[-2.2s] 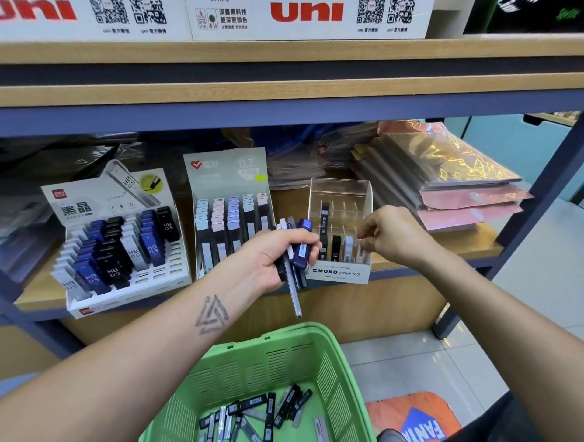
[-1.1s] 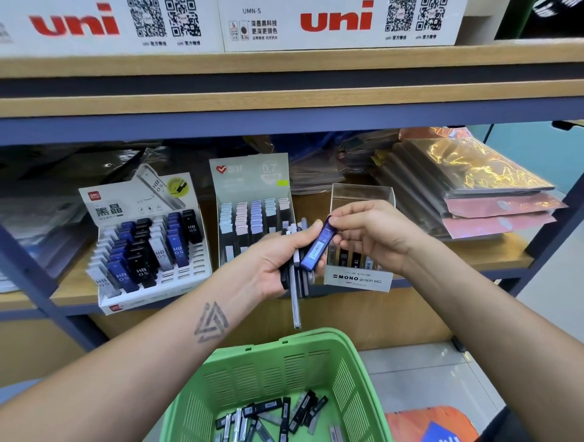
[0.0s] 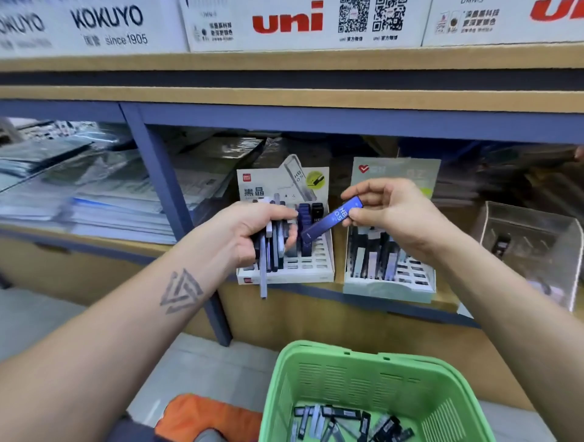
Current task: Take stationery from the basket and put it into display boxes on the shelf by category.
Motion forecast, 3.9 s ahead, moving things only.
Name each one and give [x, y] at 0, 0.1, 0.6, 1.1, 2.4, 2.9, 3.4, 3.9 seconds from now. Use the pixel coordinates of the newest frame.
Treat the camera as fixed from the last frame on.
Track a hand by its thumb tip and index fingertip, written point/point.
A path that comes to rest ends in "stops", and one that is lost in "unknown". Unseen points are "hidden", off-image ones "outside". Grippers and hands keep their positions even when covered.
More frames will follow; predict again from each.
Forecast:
bunch of pencil lead cases: [271, 244] [265, 247] [257, 237] [256, 239] [252, 209] [274, 226] [310, 227] [334, 229]
blue HB lead case: [331, 220] [324, 222] [314, 237] [306, 244] hidden hidden hidden hidden
long pale blue lead case: [263, 266] [256, 269] [250, 260] [249, 261] [304, 242] [325, 230] [378, 221] [425, 235]
left hand: [297, 220]/[295, 218] [291, 224]/[287, 221] [281, 213]/[277, 212] [280, 211]/[276, 211] [266, 194]/[260, 192] [304, 215]/[301, 215] [340, 220]/[333, 216] [358, 219]/[356, 220]
right hand: [353, 216]/[345, 202] [346, 216]/[337, 203] [320, 224]/[314, 217] [315, 229]/[305, 228] [316, 277]/[299, 199] [330, 217]/[335, 191] [386, 191]/[390, 182] [422, 214]/[428, 205]

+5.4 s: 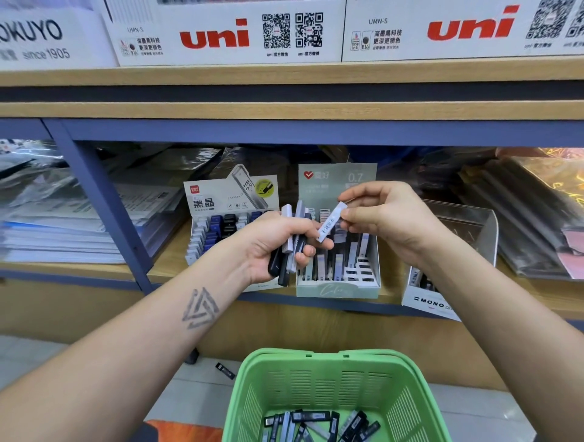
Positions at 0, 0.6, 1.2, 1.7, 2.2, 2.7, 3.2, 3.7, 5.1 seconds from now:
bunch of pencil lead cases: [287, 248] [279, 236] [351, 234] [389, 250] [372, 248] [375, 255] [382, 280] [367, 279] [187, 238]
small white lead case: [330, 221] [329, 223] [402, 220] [459, 258] [431, 265] [422, 275] stops
gray HB lead case: hidden hidden hidden hidden hidden hidden [399, 258] [408, 243] [253, 246]
left hand: [318, 239]/[325, 236] [310, 233]/[307, 218] [389, 237]/[381, 223] [425, 252]/[418, 238] [404, 249]/[398, 236] [408, 255]/[402, 241] [423, 285]/[424, 276] [412, 278]/[408, 271] [211, 222]/[208, 221]
right hand: [344, 217]/[341, 204] [348, 237]/[345, 221] [412, 223]/[398, 215] [465, 252]/[468, 243] [432, 256]/[432, 253] [422, 277]/[420, 278] [413, 246]/[403, 235] [429, 233]/[425, 226] [254, 229]/[253, 221]

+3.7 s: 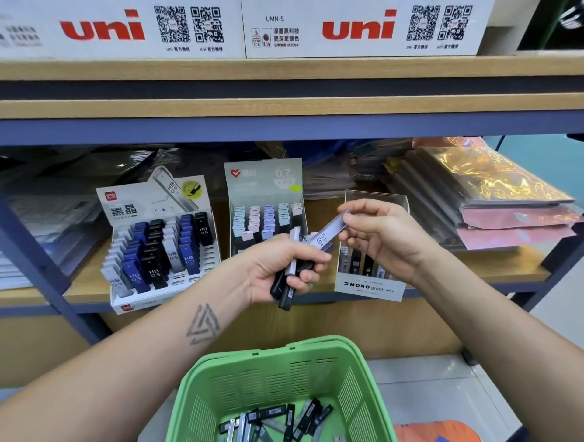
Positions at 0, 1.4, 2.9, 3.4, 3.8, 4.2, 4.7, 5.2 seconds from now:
bunch of pencil lead cases: [288, 271] [95, 249] [124, 258] [188, 260] [207, 245] [212, 248] [254, 249] [303, 252]
gray HB lead case: [327, 232] [176, 251] hidden hidden hidden hidden [173, 262] [173, 262]
small black lead case: hidden hidden [155, 237] [233, 236] [258, 229] [259, 223] [341, 202] [365, 225]
small pink lead case: hidden hidden hidden hidden hidden hidden [269, 228] [317, 233]
left hand: [330, 265]/[326, 259] [124, 229]/[118, 228] [158, 227]/[169, 231] [222, 238]/[226, 244] [239, 233]/[240, 227] [241, 237]/[241, 229] [286, 232]/[289, 233] [331, 239]/[335, 238]
right hand: [345, 221]/[340, 214] [177, 233]/[175, 224] [186, 221]/[173, 214] [246, 228]/[247, 219] [275, 242]/[274, 227] [276, 221]/[275, 208] [356, 192]/[354, 183] [373, 213]/[370, 205]

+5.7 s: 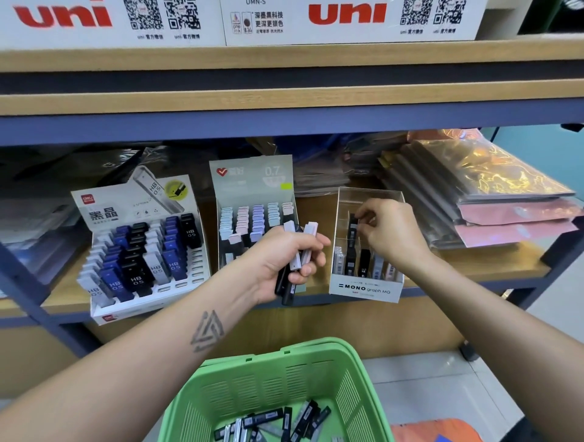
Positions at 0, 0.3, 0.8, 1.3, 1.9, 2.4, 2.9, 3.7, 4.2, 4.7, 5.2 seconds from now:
bunch of pencil lead cases: [293, 260] [289, 268] [273, 263] [274, 254] [279, 258] [275, 260] [299, 272] [306, 283] [313, 288] [306, 286] [296, 262]
small pink lead case: [308, 240] [309, 249] [316, 236] [314, 243] [326, 228] [335, 211] [394, 241] [396, 264] hidden hidden hidden
small white lead case: hidden hidden hidden hidden hidden hidden hidden hidden [334, 262] [316, 262] [339, 230]
left hand: [319, 251]/[329, 247] [318, 259]/[329, 254] [303, 240]/[308, 242] [293, 242]/[296, 236] [310, 247]/[308, 244] [310, 243]/[305, 246] [340, 241]/[328, 252] [348, 257]/[336, 264] [333, 220]/[346, 272] [321, 225]/[332, 270] [325, 224]/[324, 237]
right hand: [366, 220]/[359, 213] [318, 228]/[315, 230] [334, 231]/[333, 229] [321, 263]/[319, 238] [327, 234]/[327, 206] [346, 203]/[347, 197] [394, 228]/[395, 222] [400, 259]/[391, 257] [336, 252]/[329, 238] [331, 261]/[325, 241] [347, 236]/[358, 229]

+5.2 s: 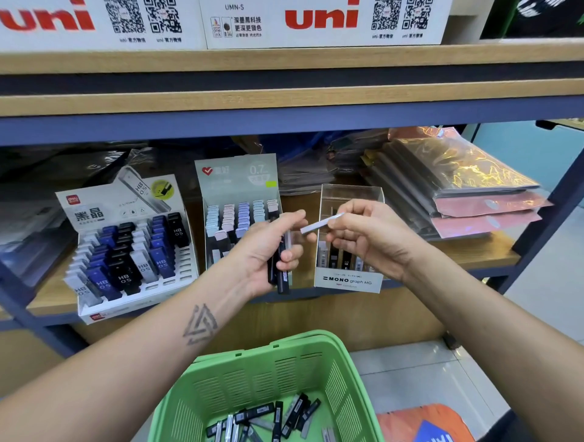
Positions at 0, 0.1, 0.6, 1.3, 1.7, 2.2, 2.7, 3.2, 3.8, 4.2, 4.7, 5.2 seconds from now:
bunch of pencil lead cases: [280, 255] [276, 253] [278, 254] [275, 260] [279, 260] [271, 268] [262, 256] [276, 255] [270, 264] [284, 268] [280, 263] hidden
small white lead case: [320, 223] [318, 227] [325, 241] [327, 221] [325, 226] [324, 227] [322, 229] [321, 230] hidden hidden hidden hidden
small white lead case: hidden hidden hidden [284, 245] [287, 243] [295, 238] [301, 236] [317, 211] [325, 226] hidden hidden hidden
black HB lead case: hidden hidden hidden hidden hidden hidden hidden hidden hidden [288, 272] [288, 267] [284, 235]
black HB lead case: hidden hidden hidden hidden hidden hidden hidden hidden hidden [279, 267] [274, 256] [252, 265]
left hand: [307, 218]/[307, 231] [306, 223]/[302, 232] [300, 215]/[303, 230] [296, 228]/[300, 237] [295, 224]/[302, 240] [295, 228]/[306, 243] [287, 232]/[290, 233] [305, 239]/[303, 234] [297, 244]/[300, 241] [297, 247]/[305, 240] [299, 249]/[320, 239] [285, 240]/[293, 242]
right hand: [328, 229]/[338, 222] [325, 233]/[333, 228] [327, 236]/[318, 214] [327, 208]/[326, 203] [331, 204]/[327, 201] [302, 229]/[298, 221] [299, 243]/[293, 236] [327, 198]/[326, 189] [327, 211]/[324, 207] [316, 213]/[309, 211] [298, 242]/[292, 231] [301, 220]/[295, 210]

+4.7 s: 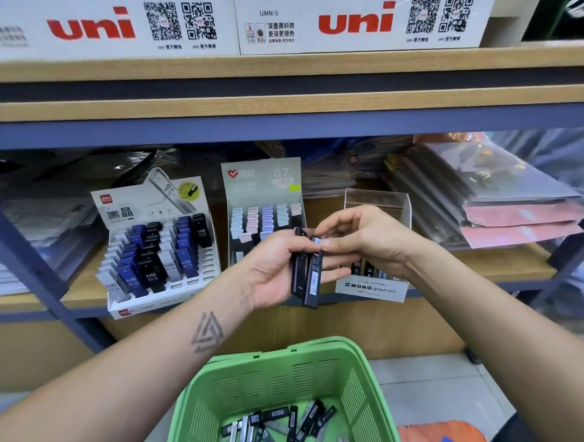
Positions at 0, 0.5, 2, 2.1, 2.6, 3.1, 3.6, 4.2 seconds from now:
black HB lead case: [313, 272] [309, 240] [197, 230] [199, 230] [195, 235] [191, 234] hidden hidden
black HB lead case: [298, 262] [276, 269] [130, 264] [134, 261] [132, 260] [142, 253] [169, 236] [196, 236]
left hand: [325, 255]/[345, 245] [310, 245]/[318, 247] [137, 231]/[145, 230] [141, 226]/[152, 226] [136, 223]/[142, 228] [142, 238]/[156, 234] [168, 238]/[182, 239] [171, 242]/[181, 236]
right hand: [323, 248]/[317, 237] [326, 225]/[320, 215] [203, 216]/[196, 212] [207, 216]/[200, 213] [205, 223]/[198, 223] [198, 210]/[190, 208] [181, 210]/[173, 201] [205, 219]/[196, 215]

